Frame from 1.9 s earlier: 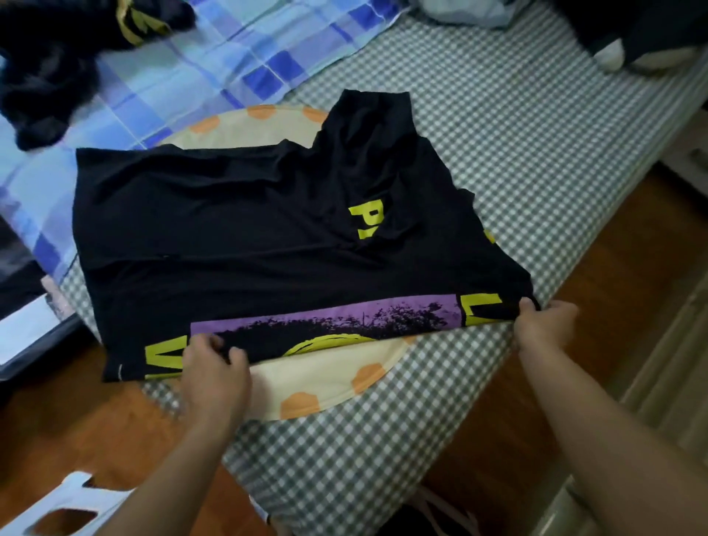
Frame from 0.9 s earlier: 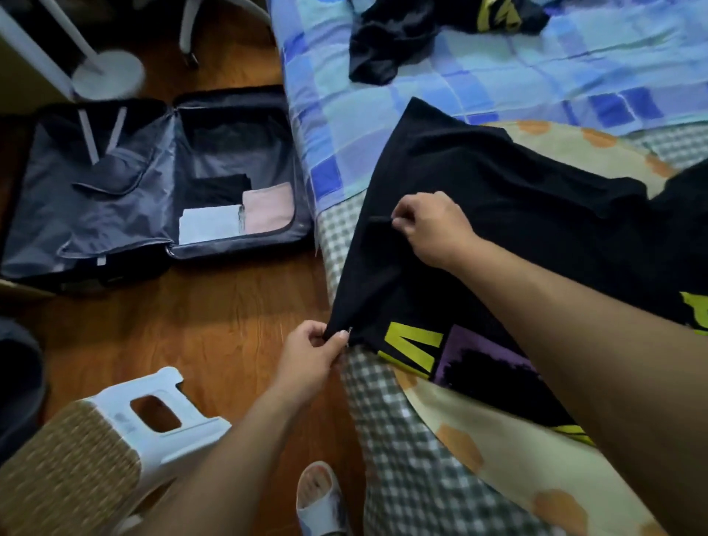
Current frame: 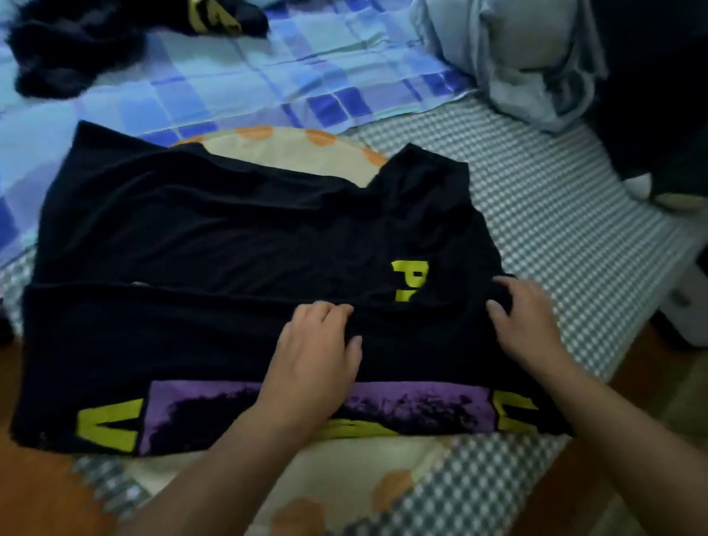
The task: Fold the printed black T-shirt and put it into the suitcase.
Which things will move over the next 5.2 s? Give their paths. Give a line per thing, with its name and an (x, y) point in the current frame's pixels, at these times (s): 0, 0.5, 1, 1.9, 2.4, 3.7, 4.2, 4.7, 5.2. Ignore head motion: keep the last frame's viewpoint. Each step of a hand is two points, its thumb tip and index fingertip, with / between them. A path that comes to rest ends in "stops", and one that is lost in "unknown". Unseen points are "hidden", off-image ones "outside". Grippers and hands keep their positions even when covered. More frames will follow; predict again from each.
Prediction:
black T-shirt with yellow and purple print: (288, 287) (334, 288) (344, 279) (336, 289) (350, 327) (357, 296) (363, 306) (381, 305) (366, 300)
left hand: (358, 330)/(349, 297) (437, 289)/(430, 284) (425, 268)/(421, 263) (412, 308)/(400, 294) (450, 477)/(450, 452) (413, 198)/(405, 193) (375, 173)/(365, 167) (436, 162)/(438, 148) (314, 198)/(298, 182)
right hand: (490, 304)/(495, 284) (481, 257)/(481, 239) (501, 253)/(502, 245) (516, 312)/(517, 299) (589, 405)/(597, 409) (467, 191)/(465, 192) (497, 189)/(488, 202) (526, 246)/(526, 258) (513, 268)/(521, 252)

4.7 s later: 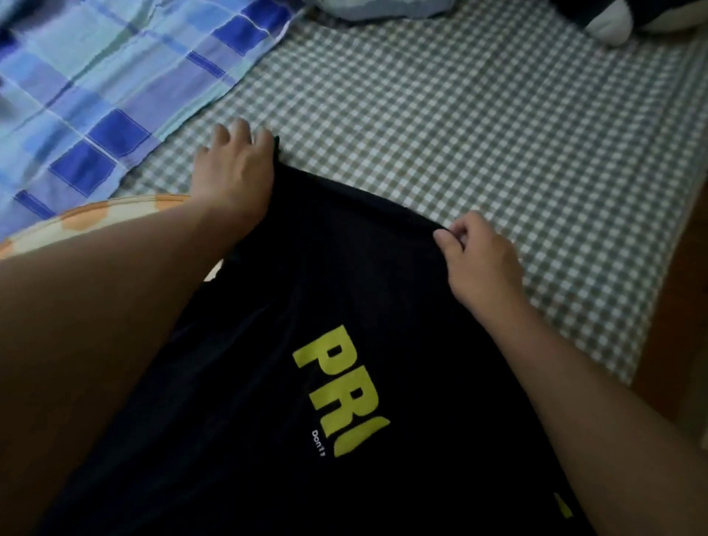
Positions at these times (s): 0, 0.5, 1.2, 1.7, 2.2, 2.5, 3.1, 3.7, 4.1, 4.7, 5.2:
black T-shirt with yellow and purple print: (243, 425) (197, 451) (159, 481) (156, 473) (132, 516) outside outside outside outside outside outside
left hand: (262, 164)/(258, 141) (75, 331)/(62, 306) outside outside outside outside outside outside outside outside outside
right hand: (439, 227)/(448, 243) (422, 280)/(425, 251) (186, 269)/(198, 266) (266, 232)/(216, 175) (277, 201)/(275, 200) outside outside outside (591, 522)/(591, 520) (504, 316)/(509, 289) outside

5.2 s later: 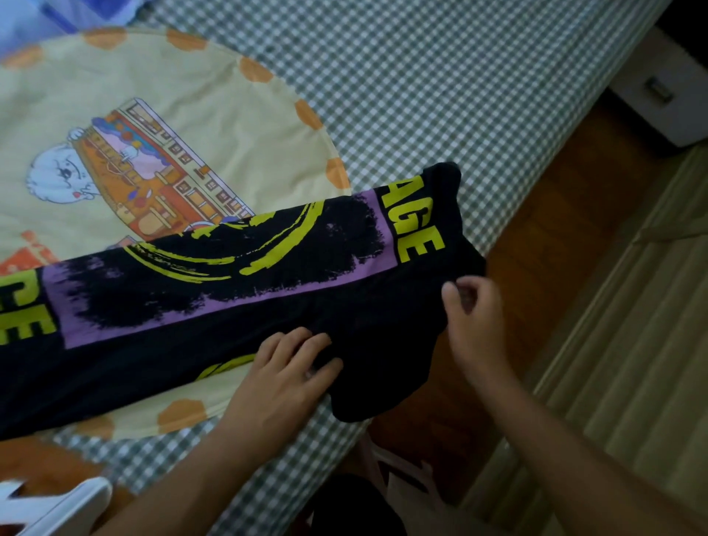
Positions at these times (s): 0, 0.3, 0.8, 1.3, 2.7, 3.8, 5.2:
black T-shirt with yellow and purple print: (221, 301) (218, 303) (206, 306) (211, 303) (225, 293) (234, 287) (220, 298)
left hand: (310, 382)/(333, 357) (320, 354)/(331, 357) (287, 300)/(274, 297) (268, 317)/(278, 327) (366, 293)/(346, 240) (335, 254)/(349, 261) (332, 326)/(319, 324)
right hand: (449, 282)/(453, 277) (448, 324)/(444, 351) (400, 255)/(400, 247) (426, 244)/(425, 262) (477, 256)/(482, 268) (441, 291)/(439, 283) (435, 300)/(427, 289)

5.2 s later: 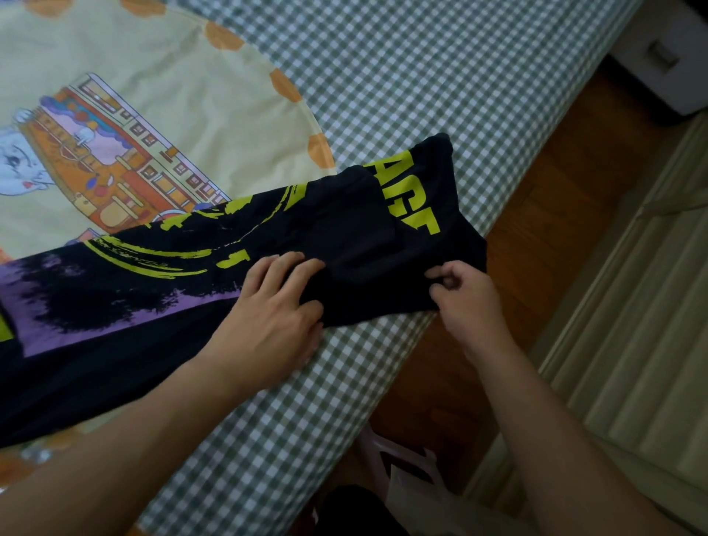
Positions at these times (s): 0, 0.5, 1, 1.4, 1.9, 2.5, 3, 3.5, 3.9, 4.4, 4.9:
black T-shirt with yellow and purple print: (194, 293) (203, 292) (220, 295) (252, 259) (202, 238) (207, 246) (216, 255) (196, 267) (202, 279) (211, 280) (215, 278)
left hand: (319, 318)/(306, 317) (317, 298)/(328, 270) (288, 219)/(288, 223) (260, 141)/(265, 122) (273, 226)/(265, 206) (318, 240)/(306, 212) (167, 144)/(108, 105) (209, 208)/(185, 190) (266, 348)/(274, 310) (297, 328)/(299, 295) outside
right hand: (432, 286)/(423, 274) (430, 208)/(440, 226) (400, 203)/(374, 186) (368, 99)/(372, 80) (417, 193)/(431, 172) (398, 192)/(404, 157) (331, 75)/(315, 10) (405, 109)/(393, 105) (455, 278)/(439, 273) (451, 250)/(464, 222) (185, 363)/(187, 312)

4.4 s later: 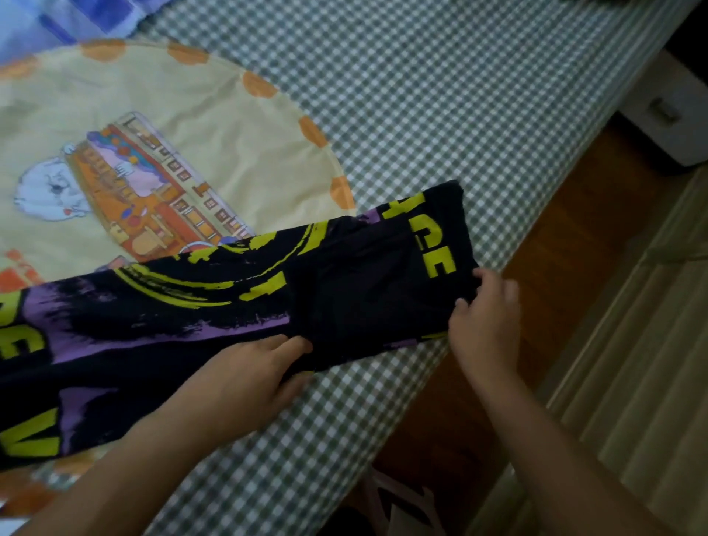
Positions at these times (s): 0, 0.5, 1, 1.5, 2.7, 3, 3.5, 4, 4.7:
black T-shirt with yellow and purple print: (232, 315) (235, 310) (153, 348) (137, 357) (74, 383) (164, 347) (157, 344) (116, 365) (225, 337)
left hand: (313, 368)/(315, 333) outside outside outside outside outside outside outside (139, 351)/(136, 306)
right hand: (464, 296)/(477, 270) (200, 395)/(206, 343) (229, 400)/(198, 385) (115, 456)/(124, 437) (209, 378)/(184, 342) (233, 410)/(194, 370) outside (11, 352)/(25, 291) (241, 338)/(241, 304)

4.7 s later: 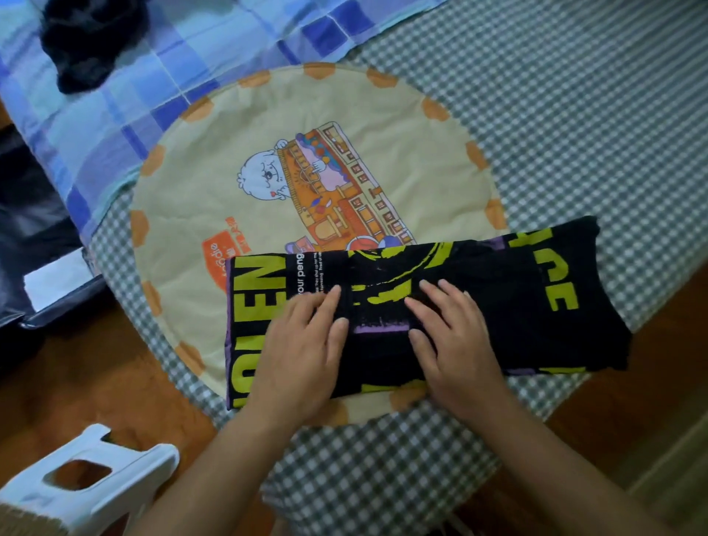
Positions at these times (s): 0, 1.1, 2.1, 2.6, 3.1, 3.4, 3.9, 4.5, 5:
black T-shirt with yellow and purple print: (404, 320) (365, 315) (361, 317) (436, 310) (397, 299) (381, 305) (322, 311) (325, 301) (323, 317)
left hand: (344, 315)/(333, 279) (268, 334)/(246, 308) (273, 320)/(266, 282) (407, 286)/(392, 249) (374, 269)/(333, 239) (374, 330)/(320, 304) (279, 272)/(275, 248) (301, 245)/(297, 202) (304, 301)/(304, 247)
right hand: (416, 325)/(411, 296) (393, 304)/(399, 269) (368, 281)/(373, 247) (482, 280)/(479, 254) (454, 300)/(475, 253) (396, 260)/(402, 221) (351, 336)/(371, 336) (370, 291)/(418, 268) (337, 333)/(380, 300)

